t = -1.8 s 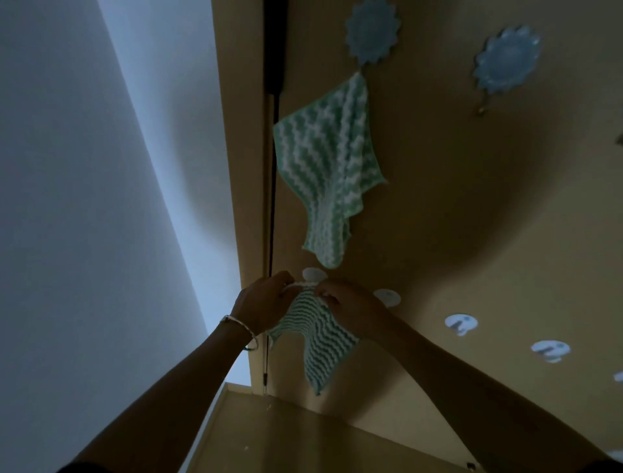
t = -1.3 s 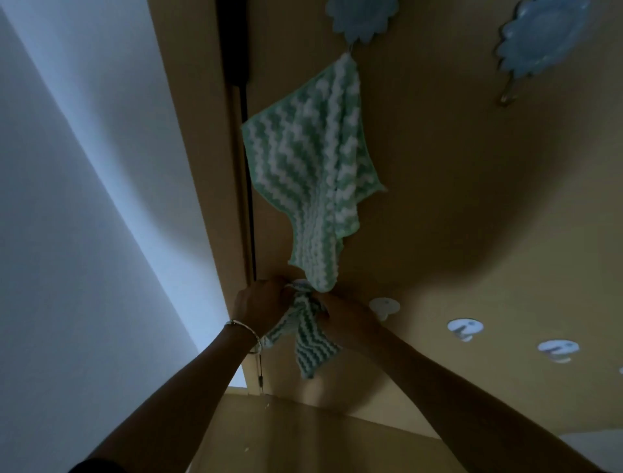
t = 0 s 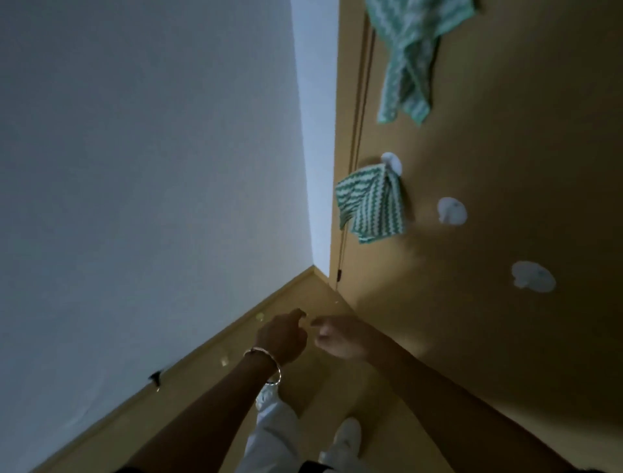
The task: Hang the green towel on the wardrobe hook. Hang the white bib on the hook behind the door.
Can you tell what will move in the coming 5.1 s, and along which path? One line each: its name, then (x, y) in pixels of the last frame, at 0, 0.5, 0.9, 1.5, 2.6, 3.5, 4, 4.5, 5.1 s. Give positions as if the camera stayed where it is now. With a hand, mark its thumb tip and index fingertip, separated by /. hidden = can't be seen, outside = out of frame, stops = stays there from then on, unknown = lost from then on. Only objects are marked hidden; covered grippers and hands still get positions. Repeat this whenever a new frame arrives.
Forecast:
left hand: (302, 325)/(307, 310) (151, 450)/(161, 421) outside outside unknown
right hand: (316, 335)/(309, 320) (161, 440)/(151, 425) outside outside unknown

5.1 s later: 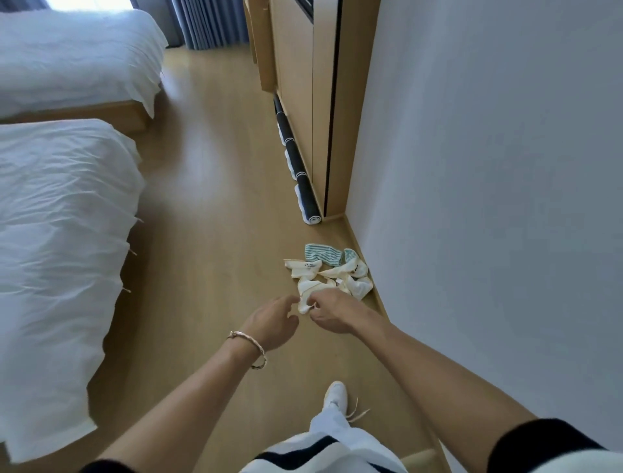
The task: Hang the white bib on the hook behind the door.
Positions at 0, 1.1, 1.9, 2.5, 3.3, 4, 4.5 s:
green and white striped towel: (323, 255) (323, 255) (323, 255) (323, 255) (327, 246) (334, 157) (382, 37)
left hand: (295, 312)/(300, 293) (310, 197)/(313, 193) (328, 251)/(328, 247) (331, 269)/(331, 267) (332, 254)/(335, 243) (342, 131)/(332, 137) (365, 5)/outside
right hand: (315, 306)/(307, 299) (336, 200)/(332, 205) (341, 253)/(338, 257) (338, 265)/(337, 265) (335, 247)/(337, 249) (341, 128)/(338, 133) (402, 31)/(398, 32)

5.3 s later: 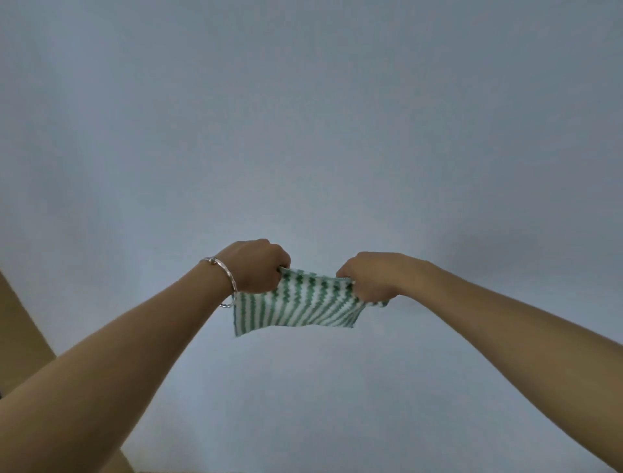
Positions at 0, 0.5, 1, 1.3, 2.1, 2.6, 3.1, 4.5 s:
green and white striped towel: (304, 300) outside hidden hidden hidden hidden hidden hidden
left hand: (272, 265)/(278, 274) outside unknown
right hand: (361, 283)/(348, 293) outside unknown

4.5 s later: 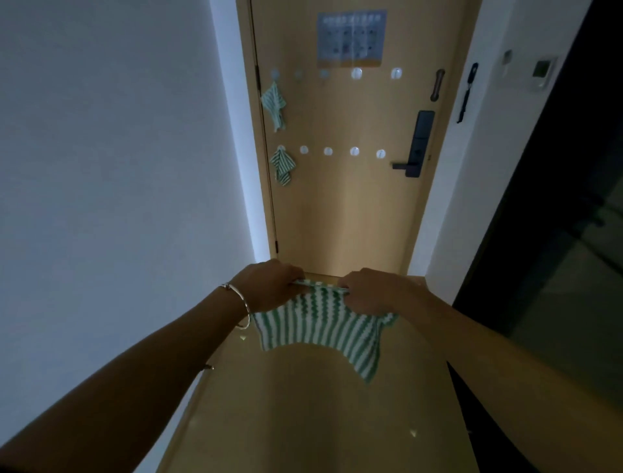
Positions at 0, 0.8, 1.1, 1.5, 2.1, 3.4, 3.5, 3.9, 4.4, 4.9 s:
green and white striped towel: (321, 320) (278, 208) (281, 204) (285, 198) (326, 164) (304, 152) (305, 151) (304, 150) (304, 156) (304, 162)
left hand: (311, 281)/(299, 289) (280, 189)/(268, 196) (281, 185)/(269, 192) (284, 176)/(282, 182) (311, 153)/(311, 157) (302, 149)/(300, 155) (303, 148)/(300, 152) (300, 144)/(299, 149) (301, 151)/(301, 156) (305, 154)/(301, 164)
right hand: (340, 296)/(339, 298) (299, 201)/(302, 207) (300, 194)/(301, 199) (300, 183)/(305, 189) (329, 158)/(332, 162) (309, 150)/(311, 151) (310, 149)/(313, 150) (307, 143)/(309, 150) (309, 151)/(311, 159) (307, 159)/(307, 164)

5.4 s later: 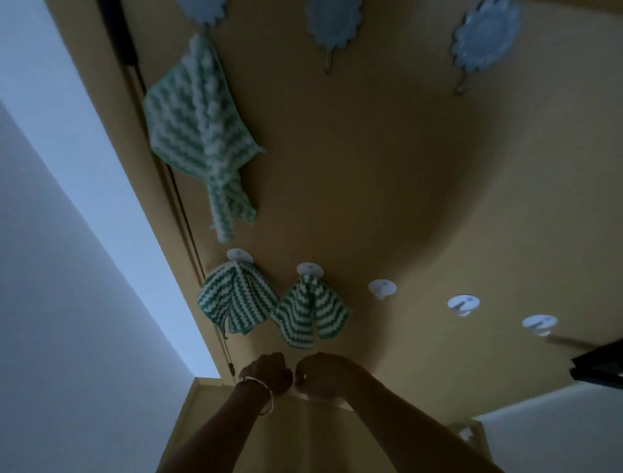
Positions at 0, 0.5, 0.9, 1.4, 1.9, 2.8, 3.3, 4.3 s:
left hand: (290, 366)/(283, 356) (333, 361)/(336, 351) (440, 413)/(450, 397) unknown
right hand: (298, 380)/(305, 380) (335, 367)/(334, 353) (431, 430)/(433, 415) unknown

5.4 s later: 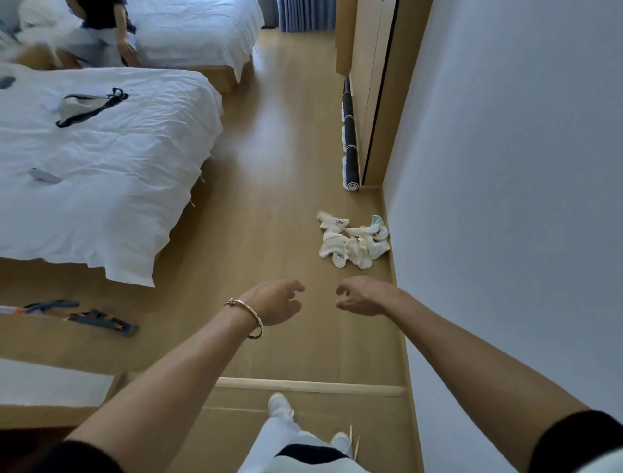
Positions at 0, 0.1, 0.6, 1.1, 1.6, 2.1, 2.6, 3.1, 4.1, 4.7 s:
light green patterned towel: (377, 220) (377, 220) (377, 220) (377, 220) (377, 220) (377, 220) (377, 220) (377, 220) (368, 189) (395, 99)
left hand: (301, 299)/(304, 284) (298, 279)/(301, 266) (304, 175)/(311, 171) (326, 155)/(331, 156) (362, 114)/(366, 114) (358, 138)/(361, 139) (360, 191)/(364, 192) (358, 220)/(361, 219) (365, 191)/(368, 180) (398, 89)/(400, 90)
right hand: (337, 301)/(337, 290) (330, 281)/(331, 272) (331, 188)/(336, 189) (353, 159)/(353, 162) (379, 117)/(377, 123) (377, 141)/(375, 148) (370, 203)/(369, 207) (375, 219)/(376, 220) (372, 188)/(371, 194) (398, 90)/(402, 84)

